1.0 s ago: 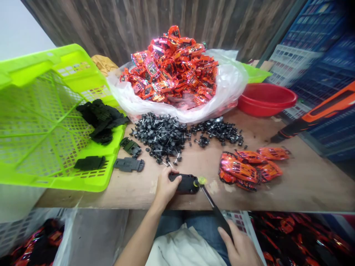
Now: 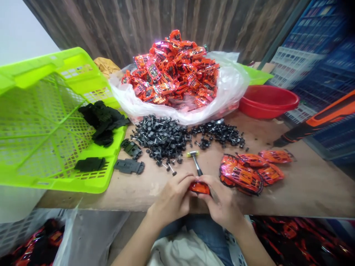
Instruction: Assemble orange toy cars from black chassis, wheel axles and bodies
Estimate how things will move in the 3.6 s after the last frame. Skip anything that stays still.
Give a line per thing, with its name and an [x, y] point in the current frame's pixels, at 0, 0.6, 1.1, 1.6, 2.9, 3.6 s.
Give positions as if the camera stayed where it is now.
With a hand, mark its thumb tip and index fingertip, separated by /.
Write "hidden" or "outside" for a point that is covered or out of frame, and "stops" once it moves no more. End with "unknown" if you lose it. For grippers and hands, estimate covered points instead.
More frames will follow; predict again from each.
orange toy car with black underside: [199, 188] [183, 185] [178, 186] [207, 189] [267, 169] [267, 169]
black car chassis: [129, 166] [129, 166] [129, 166] [129, 166] [139, 178] [164, 179]
left hand: [187, 192]/[201, 182] [176, 188]/[185, 181] [172, 192]/[175, 184] [193, 192]/[197, 177] [139, 174]/[134, 164] [168, 176]/[162, 172]
right hand: [203, 192]/[198, 181] [185, 191]/[180, 184] [187, 191]/[184, 182] [222, 193]/[220, 184] [208, 134]/[205, 133] [189, 184]/[183, 182]

